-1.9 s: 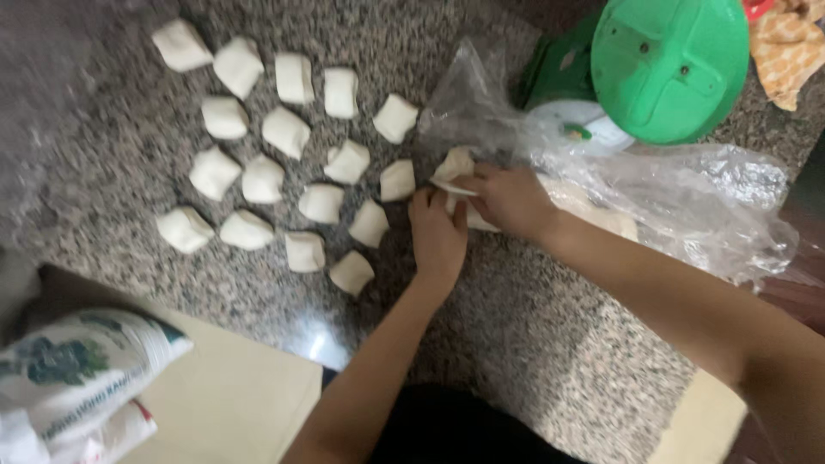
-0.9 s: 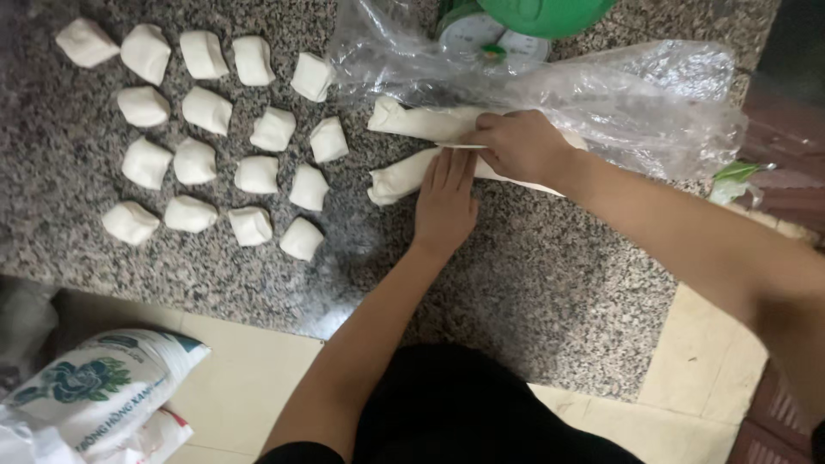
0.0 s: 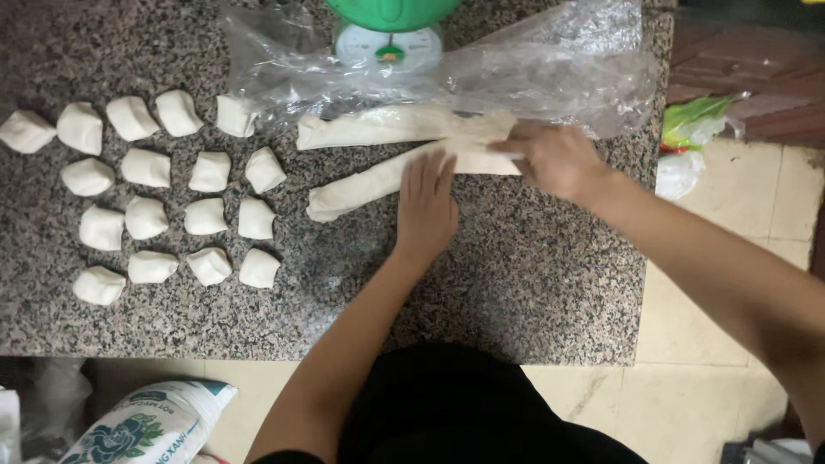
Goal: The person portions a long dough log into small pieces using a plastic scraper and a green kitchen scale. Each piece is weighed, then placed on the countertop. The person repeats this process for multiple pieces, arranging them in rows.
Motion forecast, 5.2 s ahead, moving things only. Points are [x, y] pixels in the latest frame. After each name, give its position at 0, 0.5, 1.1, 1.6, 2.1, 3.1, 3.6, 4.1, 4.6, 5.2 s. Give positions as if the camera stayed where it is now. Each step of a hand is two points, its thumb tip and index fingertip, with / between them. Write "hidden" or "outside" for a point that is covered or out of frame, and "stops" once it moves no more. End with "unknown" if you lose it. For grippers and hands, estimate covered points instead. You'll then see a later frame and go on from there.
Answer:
white plastic dough scraper: [503, 155] [500, 155] [462, 157] [503, 182] [503, 144] [560, 126] [532, 152] [534, 210] [583, 215] [538, 249]
long thick dough log: [438, 161] [445, 170] [452, 175] [461, 183] [468, 175] [476, 178] [468, 170] stops
shorter dough strip: [404, 125] [404, 125] [404, 125] [404, 125] [404, 125] [404, 125] [409, 114] [426, 117] [437, 222] [473, 161]
clear plastic sheet: [445, 80] [445, 80] [445, 80] [445, 80] [445, 80] [445, 80] [445, 80] [445, 66] [507, 87] [479, 105]
left hand: [447, 195]/[449, 156] [458, 199]/[463, 156] [474, 211]/[478, 167] [464, 234]/[469, 198] [470, 199]/[461, 159] [379, 185]/[352, 149] [373, 147]/[358, 92] [427, 142]/[413, 110] [399, 273]/[421, 217] [460, 185]/[462, 127]
right hand: [526, 156]/[492, 147] [510, 156]/[491, 146] [485, 163]/[455, 149] [537, 181]/[507, 172] [512, 151]/[496, 149] [569, 136]/[565, 125] [543, 163]/[530, 146] [523, 209]/[518, 191] [572, 210]/[577, 199] [532, 241]/[536, 234]

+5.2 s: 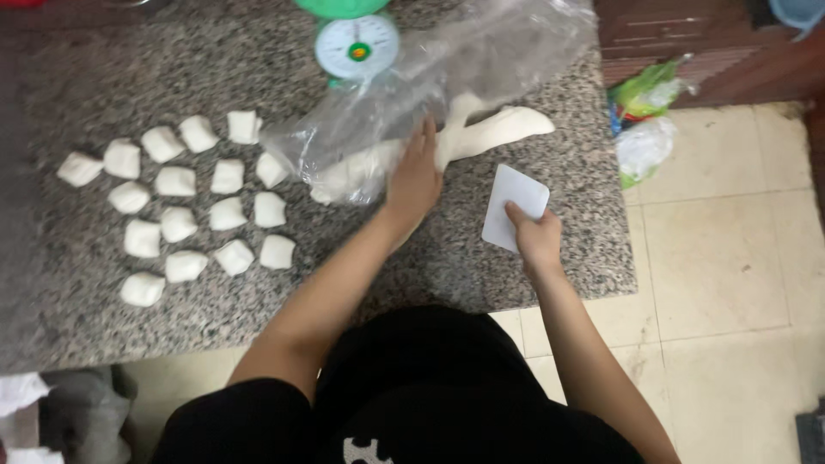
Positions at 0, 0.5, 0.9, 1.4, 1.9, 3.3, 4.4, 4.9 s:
white plastic dough scraper: [514, 209] [545, 226] [549, 227] [559, 241] [559, 235] [554, 251] [503, 260] [565, 221]
shorter dough strip: [445, 148] [426, 202] [444, 207] [424, 201] [423, 225] [415, 254] [438, 260] [416, 264]
clear plastic sheet: [432, 93] [436, 99] [436, 99] [436, 99] [436, 99] [436, 99] [436, 99] [494, 93]
left hand: [437, 168]/[426, 117] [470, 125]/[447, 94] [512, 178]/[512, 148] [419, 237]/[399, 201] [429, 237]/[426, 206] [461, 261]/[455, 231] [470, 241]/[465, 196] [375, 206]/[382, 183]
right hand: [511, 206]/[515, 201] [537, 224]/[539, 221] [543, 226]/[543, 223] [553, 239]/[600, 231] [463, 200]/[454, 173] [533, 256]/[584, 255] [499, 271]/[509, 247] [554, 227]/[568, 214]

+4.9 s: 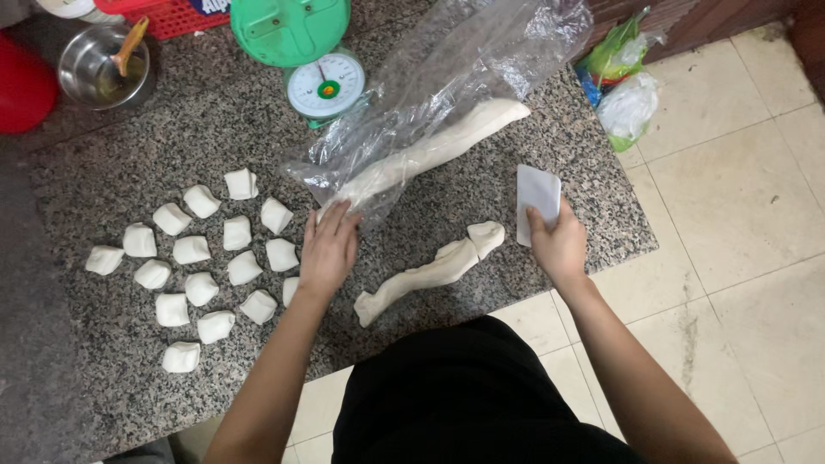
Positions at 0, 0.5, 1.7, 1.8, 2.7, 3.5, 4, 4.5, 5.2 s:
white plastic dough scraper: [538, 204] [494, 103] [550, 198] [544, 208] [484, 190] [459, 193] [385, 211] [479, 215] [462, 234]
shorter dough strip: [428, 275] [428, 275] [428, 275] [428, 275] [428, 275] [428, 275] [428, 275] [428, 275] [406, 265]
clear plastic sheet: [432, 103] [413, 97] [425, 133] stops
small dough piece: [486, 236] [486, 236] [486, 236] [484, 231] [277, 71] [327, 155] outside [113, 303] [113, 303]
left hand: [358, 236]/[360, 213] [336, 223]/[347, 210] [473, 252]/[462, 221] [490, 252]/[485, 217] [284, 81]/[235, 25] [345, 156]/[320, 145] outside [338, 271]/[331, 254] [466, 257]/[446, 217]
right hand: [532, 211]/[543, 195] [494, 100]/[493, 97] [544, 204]/[555, 198] [540, 211]/[550, 204] [477, 194]/[484, 186] [458, 194]/[467, 184] [393, 210]/[398, 198] [482, 214]/[493, 200] [472, 244]/[478, 227]

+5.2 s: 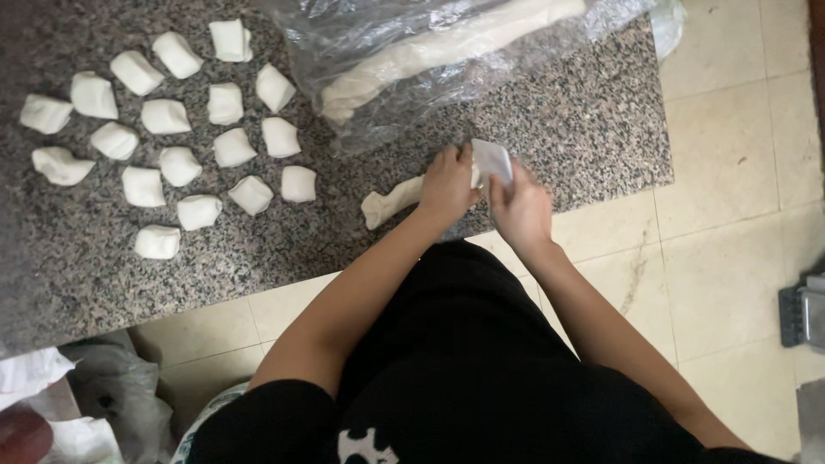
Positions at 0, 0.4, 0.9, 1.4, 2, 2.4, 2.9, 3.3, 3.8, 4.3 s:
white plastic dough scraper: [491, 166] [478, 153] [560, 153] [523, 139] [517, 139] [546, 156] [548, 160] [532, 135] [516, 130] [495, 128]
shorter dough strip: [415, 192] [414, 191] [415, 213] stops
small dough piece: hidden hidden [487, 171] outside outside outside [516, 147] [516, 152] outside outside
left hand: [477, 193]/[464, 145] [473, 190]/[468, 157] [486, 201]/[489, 139] outside outside outside [521, 156]/[508, 141] [520, 161]/[514, 143] outside outside
right hand: [494, 180]/[504, 162] [482, 167]/[482, 151] [556, 153]/[566, 147] [523, 138]/[530, 130] [515, 136]/[514, 131] [545, 151]/[548, 146] [550, 165]/[563, 150] [536, 150]/[541, 132] [515, 129]/[528, 114] [494, 127]/[505, 111]

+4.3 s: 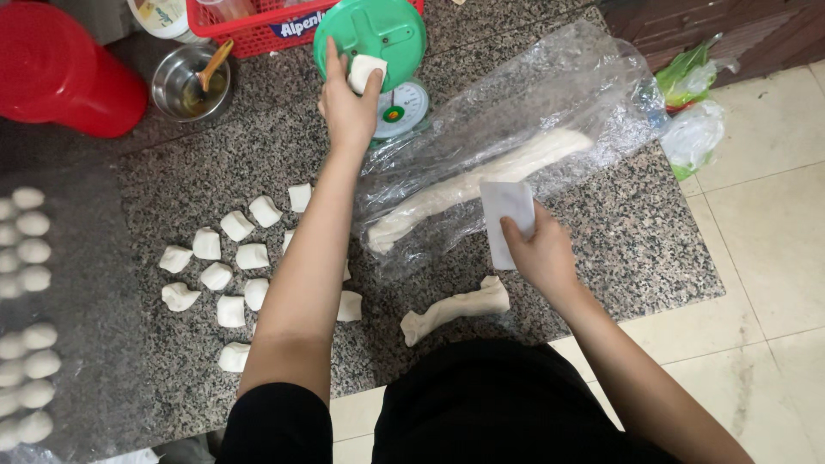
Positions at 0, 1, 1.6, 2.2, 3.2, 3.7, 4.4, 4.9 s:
white plastic dough scraper: [508, 222] [466, 226] [513, 238] [562, 247] [581, 243] [507, 236] [590, 218] [561, 212]
shorter dough strip: [455, 307] [455, 307] [455, 307] [467, 267] [472, 259] [455, 274] [467, 272] [467, 272]
small dough piece: [367, 73] [169, 239] [195, 311] stops
small dough piece: hidden hidden hidden hidden hidden hidden [523, 238] [375, 66]
left hand: [378, 75]/[326, 39] [215, 230]/[170, 235] [333, 267]/[323, 253] [461, 286]/[456, 253] [457, 287]/[451, 251] [501, 260]/[497, 242] [523, 255]/[534, 218] [383, 65]/[348, 36]
right hand: [505, 222]/[516, 207] [460, 228]/[470, 212] [505, 238]/[514, 226] [555, 243]/[566, 232] [576, 240]/[585, 234] [512, 250]/[510, 230] [584, 221]/[596, 213] [556, 212]/[562, 204]

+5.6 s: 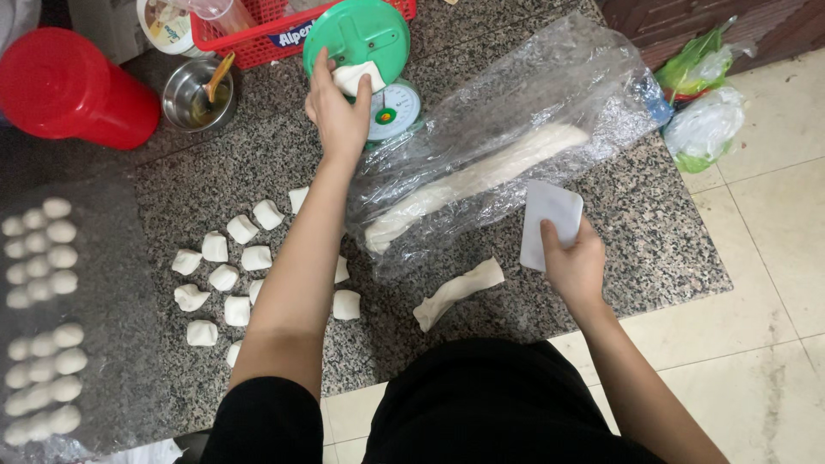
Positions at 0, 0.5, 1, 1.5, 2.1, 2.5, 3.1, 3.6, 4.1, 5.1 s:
white plastic dough scraper: [550, 224] [576, 230] [535, 224] [521, 217] [501, 210] [499, 217] [475, 222] [438, 235] [514, 233] [482, 243]
shorter dough strip: [458, 289] [458, 289] [458, 289] [458, 289] [458, 289] [458, 289] [458, 289] [458, 289] [458, 289] [449, 268]
small dough piece: [358, 79] [443, 128] [514, 227] [509, 238] [359, 91] [359, 86] [377, 139] [156, 344] [210, 343] [210, 343]
left hand: [367, 81]/[321, 51] [453, 145]/[429, 115] [518, 238]/[516, 215] [515, 242]/[511, 220] [369, 94]/[322, 55] [366, 88]/[321, 54] [389, 157]/[361, 131] [186, 331]/[162, 345] [403, 286]/[395, 264] [482, 263]/[478, 248]
right hand: [546, 223]/[552, 216] [571, 227]/[584, 221] [536, 235]/[543, 224] [526, 229]/[529, 217] [499, 208]/[510, 195] [496, 216]/[505, 204] [470, 223]/[483, 211] [429, 236]/[435, 220] [505, 232]/[516, 223] [485, 255]/[489, 238]

